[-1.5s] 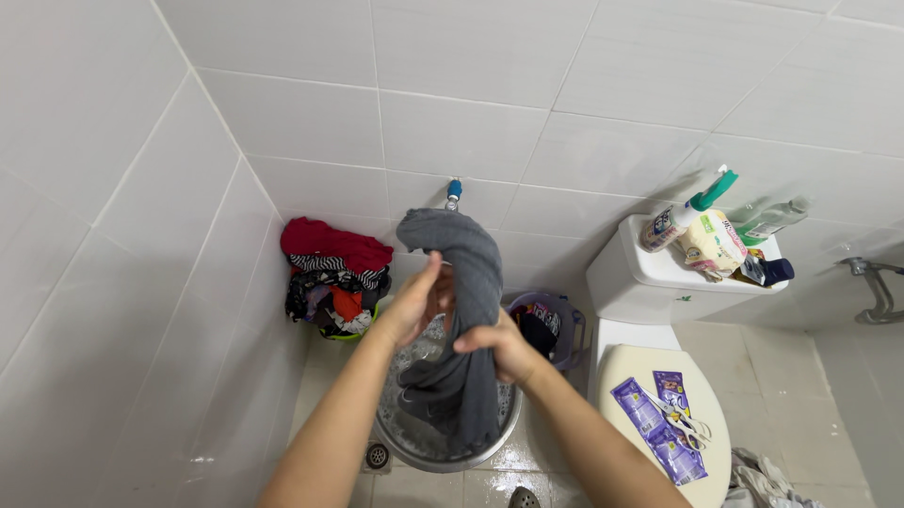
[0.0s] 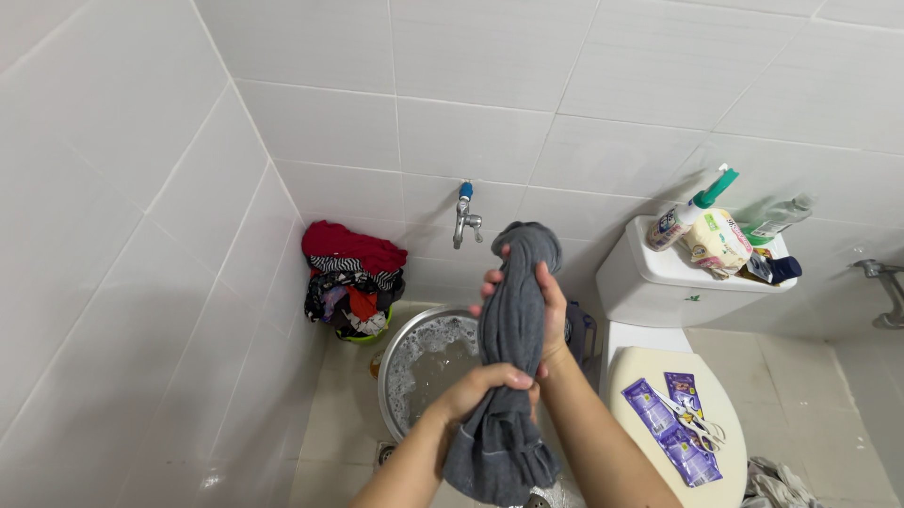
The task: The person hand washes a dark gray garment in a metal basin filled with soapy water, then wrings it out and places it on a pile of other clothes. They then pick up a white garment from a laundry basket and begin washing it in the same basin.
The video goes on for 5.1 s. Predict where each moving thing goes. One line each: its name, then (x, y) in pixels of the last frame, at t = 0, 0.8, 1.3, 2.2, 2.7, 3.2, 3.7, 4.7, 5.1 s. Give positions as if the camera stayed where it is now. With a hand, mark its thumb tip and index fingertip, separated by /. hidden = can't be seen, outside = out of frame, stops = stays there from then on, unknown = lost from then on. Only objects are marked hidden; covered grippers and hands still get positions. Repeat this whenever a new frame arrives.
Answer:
dark gray garment: (514, 346) (495, 333) (487, 347) (406, 288) (406, 278) (431, 275) (448, 276) (455, 256) (472, 246)
left hand: (523, 379)/(542, 375) (518, 376)/(503, 365) (510, 375)/(500, 367) (465, 278)/(463, 278) (467, 272)/(464, 251) (488, 289)/(493, 276) (491, 294)/(491, 286) (502, 244)/(497, 242) (522, 246)/(521, 251)
right hand: (542, 260)/(503, 248) (470, 288)/(484, 270) (464, 305)/(488, 279) (477, 376)/(495, 283) (441, 330)/(495, 259) (462, 342)/(464, 300) (479, 353)/(481, 293) (532, 247)/(513, 252) (521, 256)/(506, 273)

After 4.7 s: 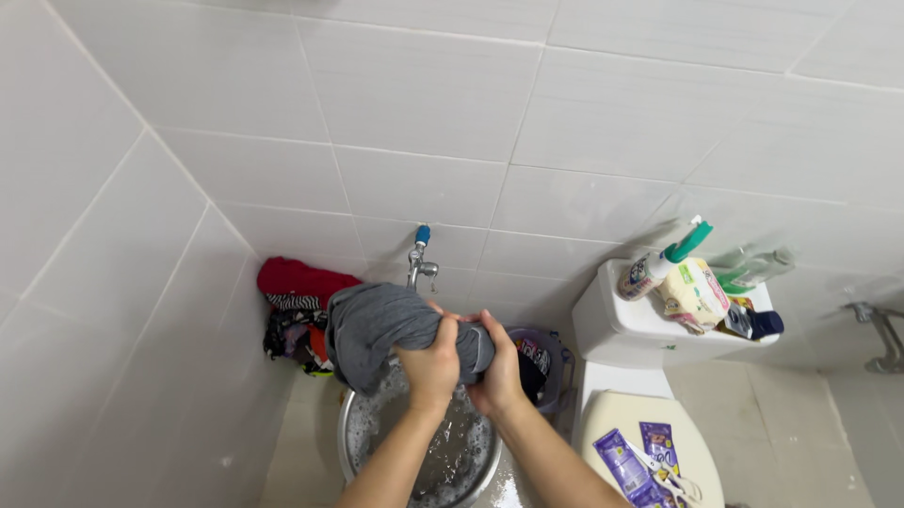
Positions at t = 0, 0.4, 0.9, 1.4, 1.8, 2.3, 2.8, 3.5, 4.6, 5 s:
dark gray garment: (398, 327) (421, 313) (415, 334) (389, 327) (361, 322) (332, 312) (361, 323) (377, 311) (307, 291) (304, 289)
left hand: (448, 318)/(443, 316) (471, 321)/(469, 327) (462, 340)/(456, 351) (404, 352)/(403, 351) (347, 371)/(365, 356) (332, 327)/(322, 293) (373, 331)/(347, 306) (351, 322)/(339, 274) (350, 343)/(343, 314) (338, 335)/(335, 319)
right hand: (488, 313)/(467, 317) (480, 318)/(461, 338) (473, 346)/(449, 361) (421, 375)/(422, 332) (361, 323)/(379, 279) (365, 325)/(391, 283) (366, 366)/(395, 313) (377, 334)/(402, 286) (322, 312)/(315, 282) (318, 304)/(313, 276)

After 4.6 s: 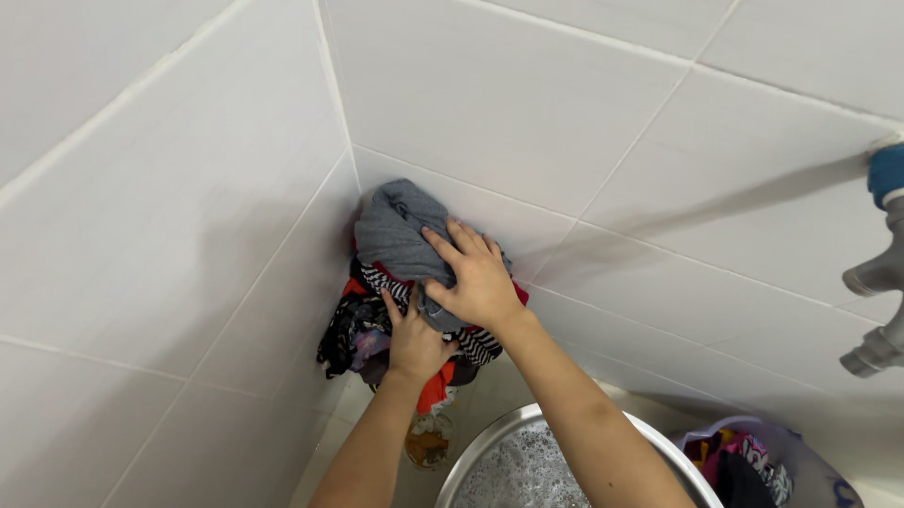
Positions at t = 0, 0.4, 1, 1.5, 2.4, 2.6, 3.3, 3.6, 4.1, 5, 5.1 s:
left hand: (453, 345)/(452, 293) (441, 330)/(443, 303) (448, 341)/(418, 298) (439, 333)/(413, 290) outside outside outside outside outside outside outside
right hand: (429, 287)/(427, 230) (424, 270)/(424, 218) (428, 282)/(445, 217) (499, 347)/(488, 316) outside outside unknown

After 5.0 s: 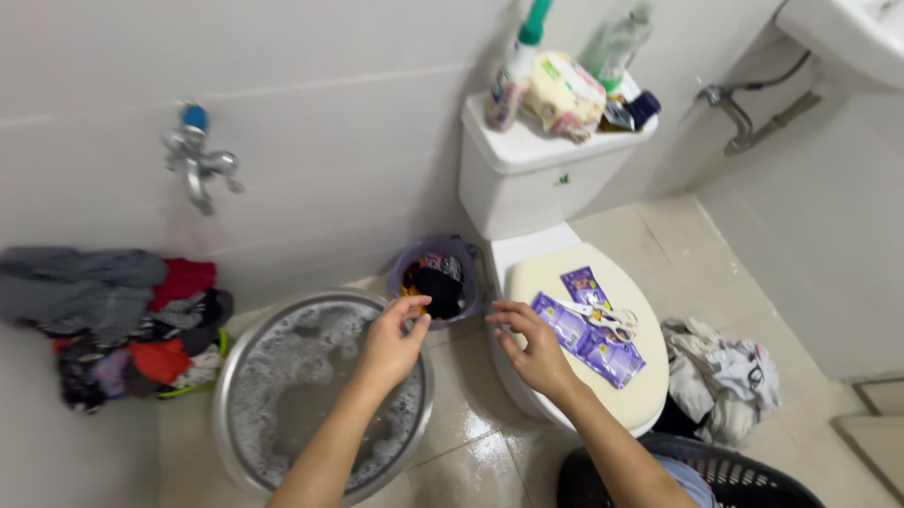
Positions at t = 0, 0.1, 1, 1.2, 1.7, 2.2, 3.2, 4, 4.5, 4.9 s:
left hand: (426, 319)/(426, 301) (443, 328)/(443, 310) (485, 352)/(487, 338) (490, 355)/(495, 342) (522, 370)/(529, 358) (602, 423)/(610, 414) (653, 476)/(661, 470) (649, 475)/(656, 470) (651, 471)/(660, 468) (626, 478)/(661, 455)
right hand: (499, 333)/(489, 322) (503, 344)/(495, 333) (512, 360)/(507, 350) (516, 361)/(511, 351) (543, 377)/(538, 368) (631, 433)/(629, 420) outside/(653, 503) outside (624, 507)/(628, 495) (693, 503)/(676, 474)

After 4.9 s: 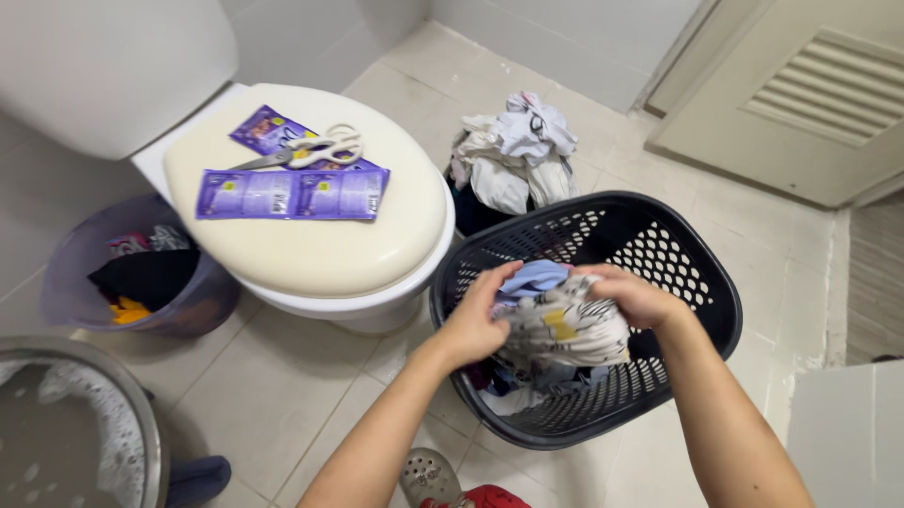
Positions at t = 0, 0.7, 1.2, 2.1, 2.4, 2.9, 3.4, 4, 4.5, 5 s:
white patterned garment: (565, 327) (407, 286) (234, 373) (5, 447) stops
light gray and black garment: (568, 378) (568, 378) (568, 378) (568, 378) (568, 378) (568, 378) (568, 378) (568, 378) (568, 378) (549, 358)
left hand: (500, 320)/(519, 266) (321, 311)/(337, 304) (207, 365)/(208, 347) (163, 307)/(145, 302) (266, 263)/(251, 245) (440, 254)/(442, 233) (529, 301)/(535, 289) stops
right hand: (591, 295)/(565, 282) (469, 253)/(426, 231) (232, 428)/(226, 403) (308, 378)/(289, 359) (375, 326)/(360, 307) (507, 289)/(496, 275) (544, 330)/(544, 325) (555, 332)/(558, 335) (542, 348)/(551, 338) (534, 355)/(546, 358)

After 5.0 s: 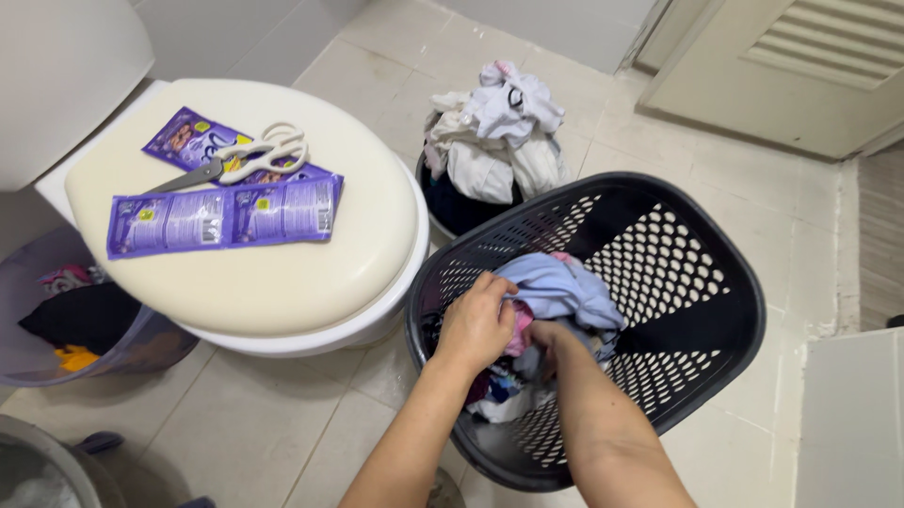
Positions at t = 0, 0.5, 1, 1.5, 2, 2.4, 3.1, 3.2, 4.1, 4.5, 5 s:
light gray and black garment: (537, 360) (550, 330) (559, 281) (567, 272) (498, 301) (233, 347) outside outside outside stops
left hand: (507, 305)/(511, 293) (497, 319)/(504, 271) (535, 359)/(487, 246) (506, 304)/(510, 292) (503, 281)/(477, 226) (287, 275)/(279, 260) outside outside (31, 377)/(5, 363) (232, 291)/(229, 272) (428, 278)/(431, 264)
right hand: (523, 345)/(537, 346) (538, 311)/(526, 304) (552, 213)/(538, 219) (621, 211)/(598, 209) (549, 195)/(518, 214) (345, 184)/(346, 204) (163, 325)/(175, 344) (160, 336)/(173, 353) (265, 321)/(273, 334) (407, 274)/(405, 285) (512, 275)/(515, 278)

